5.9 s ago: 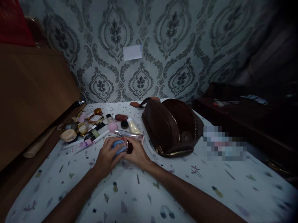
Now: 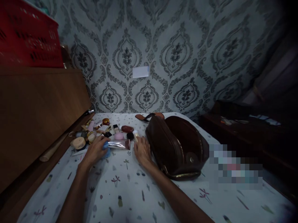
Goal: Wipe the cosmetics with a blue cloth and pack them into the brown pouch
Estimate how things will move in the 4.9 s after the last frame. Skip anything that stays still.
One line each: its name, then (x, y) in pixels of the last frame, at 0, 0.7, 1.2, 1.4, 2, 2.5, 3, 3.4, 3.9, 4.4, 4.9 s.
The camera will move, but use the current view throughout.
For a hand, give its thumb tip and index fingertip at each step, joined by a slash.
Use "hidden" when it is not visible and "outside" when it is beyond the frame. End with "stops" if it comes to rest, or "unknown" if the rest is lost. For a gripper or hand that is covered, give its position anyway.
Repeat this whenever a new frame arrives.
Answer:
blue cloth: (106, 147) (116, 145) (123, 158) (122, 159) (116, 158) (121, 156) (120, 155) (121, 150) (122, 155) stops
cream tube with white cap: (137, 137) (135, 153) (134, 165) (133, 164) (133, 158) (137, 162) (135, 157) (136, 159) (136, 161) (136, 159) (134, 159)
left hand: (107, 147)/(111, 141) (117, 140)/(115, 131) (129, 148)/(130, 152) (128, 148)/(130, 151) (120, 138)/(121, 140) (126, 150)/(129, 142) (124, 143)/(124, 144) (121, 141)/(123, 141) (127, 146)/(127, 151) (127, 145)/(128, 146) (125, 144)/(126, 144)
right hand: (136, 144)/(136, 138) (138, 153)/(135, 148) (132, 161)/(128, 160) (130, 166)/(128, 160) (131, 162)/(130, 154) (136, 157)/(135, 155) (133, 162)/(132, 155) (136, 156)/(134, 151) (134, 162)/(132, 154) (138, 155)/(136, 153) (134, 171)/(132, 155)

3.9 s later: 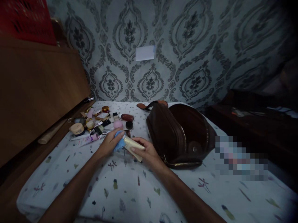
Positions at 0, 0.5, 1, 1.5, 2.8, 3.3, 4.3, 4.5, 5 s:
blue cloth: (120, 141) (120, 139) (119, 141) (119, 139) (118, 140) (117, 141) (128, 138) (127, 139) (131, 142)
cream tube with white cap: (134, 147) (134, 145) (132, 145) (132, 148) (127, 144) (127, 153) (132, 147) (131, 148) (132, 151)
left hand: (125, 132)/(125, 138) (124, 131)/(126, 132) (123, 130)/(125, 130) (123, 128)/(124, 130) (123, 130)/(124, 133) (122, 129)/(124, 134) (132, 142)/(136, 134) (130, 142)/(134, 139) (133, 146)/(138, 135)
right hand: (131, 148)/(130, 140) (135, 141)/(134, 140) (130, 156)/(130, 141) (131, 146)/(127, 143) (127, 153)/(125, 147) (130, 147)/(124, 153) (131, 145)/(135, 139) (138, 137)/(137, 137) (138, 139)/(138, 139)

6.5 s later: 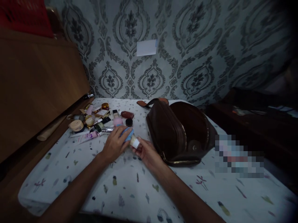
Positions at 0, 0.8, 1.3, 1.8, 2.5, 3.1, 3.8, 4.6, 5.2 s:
blue cloth: (128, 133) (124, 138) (122, 139) (149, 141) (187, 132) (184, 146) (182, 148) (181, 148) (155, 147)
cream tube with white cap: (133, 141) (132, 130) (132, 133) (164, 126) (219, 114) (208, 116) hidden hidden hidden
left hand: (131, 139)/(135, 129) (130, 132)/(129, 133) (128, 130)/(124, 128) (153, 130)/(152, 126) (203, 134)/(200, 125) (189, 148)/(201, 141) (185, 148)/(201, 144) (181, 150)/(197, 144) (178, 157)/(188, 147)
right hand: (137, 136)/(134, 140) (138, 139)/(132, 134) (143, 141)/(137, 136) (171, 145)/(173, 130) (236, 129)/(235, 117) (214, 118)/(210, 110) (184, 122)/(179, 120) (176, 127)/(175, 127) (125, 116)/(127, 114)

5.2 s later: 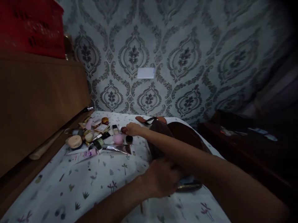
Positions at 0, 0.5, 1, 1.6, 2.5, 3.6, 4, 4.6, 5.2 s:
blue cloth: (157, 170) (142, 168) (126, 155) (119, 151) (110, 157) (120, 148) (120, 152) (119, 152) (122, 156)
dark red bottle with white cap: (124, 130) (126, 128) (134, 126) (126, 153) (121, 164) (125, 156) (128, 156) (129, 156) (131, 158)
left hand: (181, 182)/(190, 171) (140, 172)/(145, 167) (124, 158)/(130, 151) (124, 153)/(124, 144) (116, 149)/(118, 153) (121, 151)/(123, 144) (123, 153)/(127, 147) (121, 152)/(123, 146) (124, 156)/(126, 152)
right hand: (126, 133)/(127, 130) (125, 131)/(128, 128) (125, 126)/(128, 125) (121, 159)/(124, 146) (120, 165)/(117, 162) (126, 158)/(124, 152) (129, 156)/(128, 150) (130, 153)/(127, 152) (135, 148)/(128, 153)

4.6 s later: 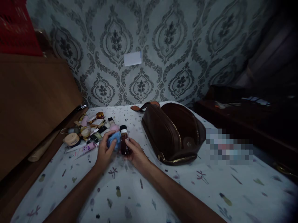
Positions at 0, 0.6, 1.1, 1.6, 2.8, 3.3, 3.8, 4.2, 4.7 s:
blue cloth: (114, 140) (118, 143) (115, 141) (120, 144) (125, 153) (124, 151) (119, 144) stops
dark red bottle with white cap: (125, 142) (129, 144) (127, 143) (131, 142) (132, 142) (129, 142) (131, 143) (131, 143) (129, 145)
left hand: (116, 139)/(117, 134) (120, 142)/(121, 139) (118, 141)/(119, 137) (123, 144)/(124, 140) (127, 153)/(131, 149) (126, 151)/(129, 147) (122, 145)/(124, 139) (124, 148)/(127, 143) (123, 146)/(125, 142)
right hand: (125, 139)/(123, 139) (130, 134)/(124, 140) (128, 135)/(124, 139) (132, 134)/(130, 134) (133, 134)/(130, 135) (131, 135)/(129, 136) (131, 135)/(130, 135) (131, 135)/(129, 137) (129, 136)/(129, 137)

